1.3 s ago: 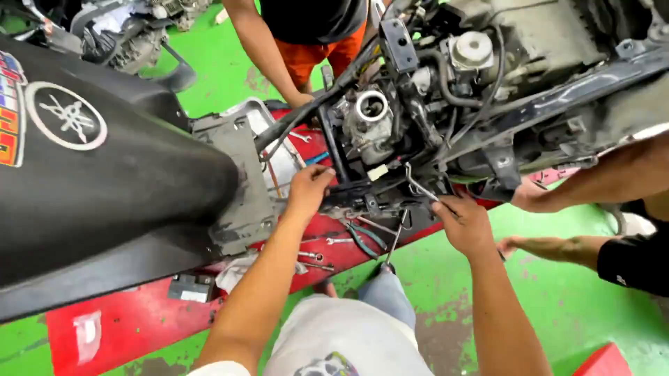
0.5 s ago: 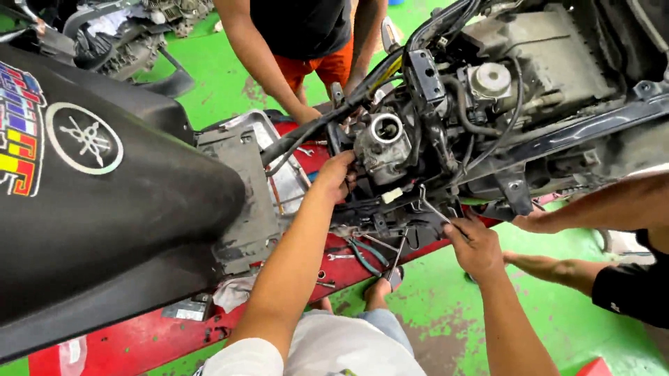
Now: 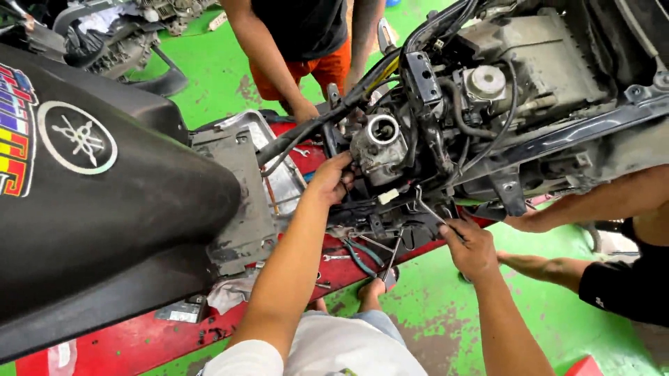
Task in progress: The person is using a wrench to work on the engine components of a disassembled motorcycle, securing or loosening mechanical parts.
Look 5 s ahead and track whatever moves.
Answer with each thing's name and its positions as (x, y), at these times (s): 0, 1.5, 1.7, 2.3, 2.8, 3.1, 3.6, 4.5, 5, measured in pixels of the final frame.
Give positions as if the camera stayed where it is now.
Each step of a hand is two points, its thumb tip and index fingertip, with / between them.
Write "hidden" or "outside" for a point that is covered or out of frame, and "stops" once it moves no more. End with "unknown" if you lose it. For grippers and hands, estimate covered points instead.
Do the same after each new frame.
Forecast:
silver offset ring wrench: (442, 220) (431, 226) (400, 230) (363, 191) (358, 193) (359, 191) (362, 185) stops
small thin metal adjusting tool: hidden hidden hidden hidden hidden hidden (346, 157) (331, 152) (342, 154)
left hand: (352, 156)/(354, 155) (350, 155)/(353, 149) (351, 156)/(354, 148) (352, 159)/(352, 154) (353, 156)/(353, 149) (351, 157)/(356, 151) (342, 154)/(347, 146) (334, 158)/(331, 140) (351, 155)/(352, 145)
right hand: (442, 228)/(440, 226) (432, 232)/(434, 228) (404, 236)/(407, 232) (365, 200)/(366, 190) (354, 206)/(359, 194) (354, 205)/(359, 192) (366, 191)/(365, 178) (364, 189)/(363, 176) (361, 194)/(359, 180)

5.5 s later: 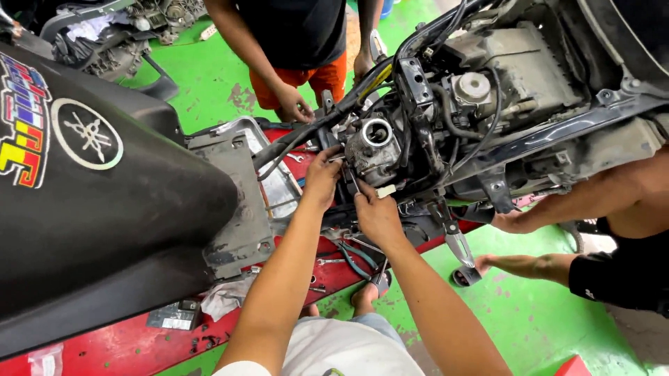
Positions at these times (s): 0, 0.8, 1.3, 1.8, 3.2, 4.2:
silver offset ring wrench: (358, 187) (356, 188) (355, 189) (355, 190) (347, 197) (399, 285)
left hand: (342, 161)/(340, 147) (343, 162)/(340, 145) (344, 162)/(342, 145) (343, 161)/(342, 147) (334, 166)/(334, 152) (346, 166)/(350, 160)
right hand: (361, 196)/(357, 184) (360, 194)/(357, 181) (359, 195)/(356, 183) (356, 202)/(359, 190) (347, 208)/(352, 207) (402, 291)/(389, 277)

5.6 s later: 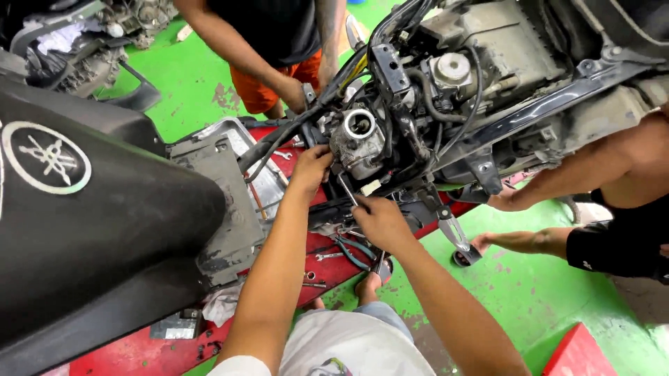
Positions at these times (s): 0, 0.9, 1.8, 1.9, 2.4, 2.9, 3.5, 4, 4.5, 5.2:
silver offset ring wrench: (352, 198) (341, 179) (346, 187) (345, 187) (343, 182) (344, 183) (340, 181) stops
left hand: (334, 154)/(335, 148) (329, 156)/(332, 148) (320, 157)/(325, 145) (323, 153)/(323, 145) stops
right hand: (354, 209)/(352, 198) (336, 186)/(338, 179) (346, 193)/(344, 196) (345, 194)/(344, 195) (345, 193)/(340, 189) (344, 193)/(339, 186) (342, 193)/(342, 186) (337, 194)/(342, 181) (336, 194)/(341, 184) (338, 199)/(343, 187)

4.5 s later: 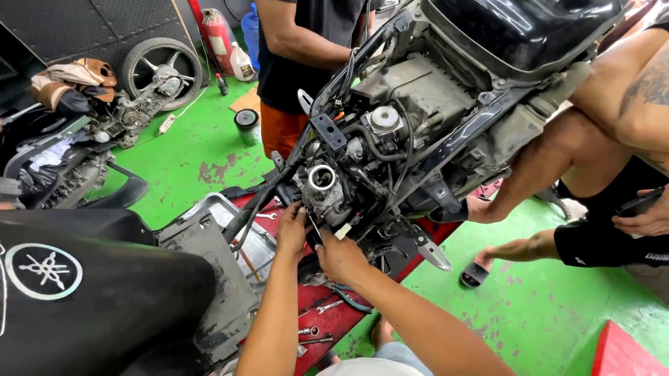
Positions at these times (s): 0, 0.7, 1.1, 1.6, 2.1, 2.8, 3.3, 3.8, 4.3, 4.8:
silver offset ring wrench: (319, 235) (318, 233) (317, 230) (319, 231) (316, 269) (567, 222) (442, 245) stops
small thin metal adjusting tool: hidden hidden hidden hidden hidden hidden hidden (276, 219) (318, 170) (316, 169)
left hand: (302, 208)/(306, 199) (302, 208)/(307, 201) (302, 208)/(306, 202) (303, 208)/(306, 201) (286, 246)/(287, 237) (281, 302)/(288, 294) (275, 312)/(279, 306) (293, 223)/(288, 232) (325, 181)/(316, 175) (323, 181)/(315, 178)
right hand: (317, 245)/(321, 234) (321, 249)/(324, 236) (323, 248)/(323, 235) (326, 251)/(325, 235) (313, 277)/(309, 265) (548, 233)/(581, 194) (440, 263)/(446, 244) (438, 248)/(439, 245) stops

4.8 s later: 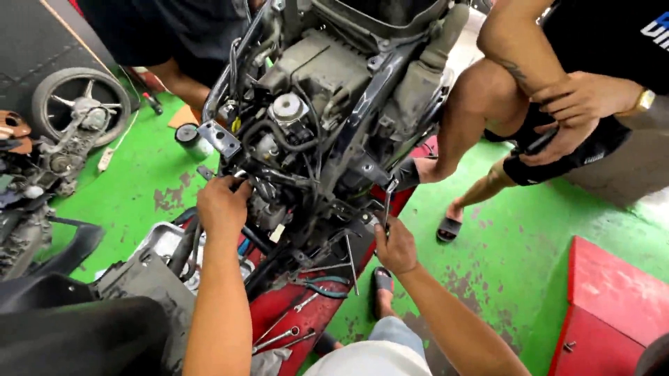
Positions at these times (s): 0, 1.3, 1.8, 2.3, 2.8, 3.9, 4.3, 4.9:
left hand: (249, 185)/(241, 184) (239, 187)/(219, 202) (248, 183)/(222, 198) (246, 188)/(221, 202) (249, 187)/(224, 201) (242, 187)/(220, 199) (239, 187)/(217, 200) (237, 215)/(241, 217)
right hand: (377, 225)/(383, 218) (377, 226)/(382, 223) (378, 225)/(382, 221) (376, 226)/(381, 222) (375, 226)/(381, 222) (386, 226)/(385, 227) (373, 234)/(373, 237) (376, 234)/(377, 237)

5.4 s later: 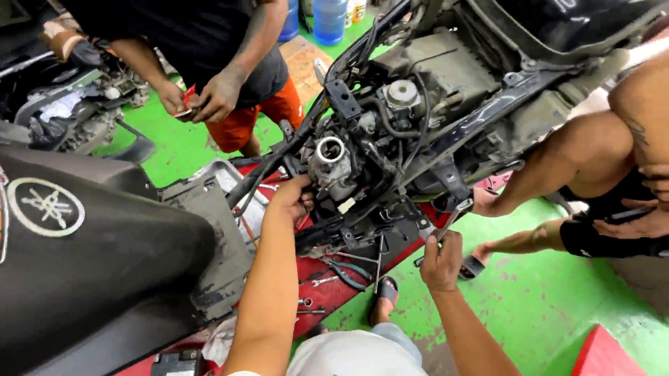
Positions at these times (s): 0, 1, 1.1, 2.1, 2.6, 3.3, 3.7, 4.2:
silver offset ring wrench: (442, 232) (513, 256) (593, 238) (447, 252) (431, 234) stops
left hand: (315, 179)/(313, 177) (310, 182)/(307, 180) (313, 181)/(308, 180) (301, 181)/(298, 181) (326, 147)/(323, 140) (329, 148)/(324, 149) (328, 147)/(322, 150) (307, 144)/(299, 143)
right hand: (435, 236)/(432, 239) (517, 244)/(509, 247) (560, 246)/(547, 242) (440, 257)/(437, 262) (426, 237)/(426, 245) (427, 243)/(433, 257) (426, 242)/(433, 256) (425, 240)/(431, 251)

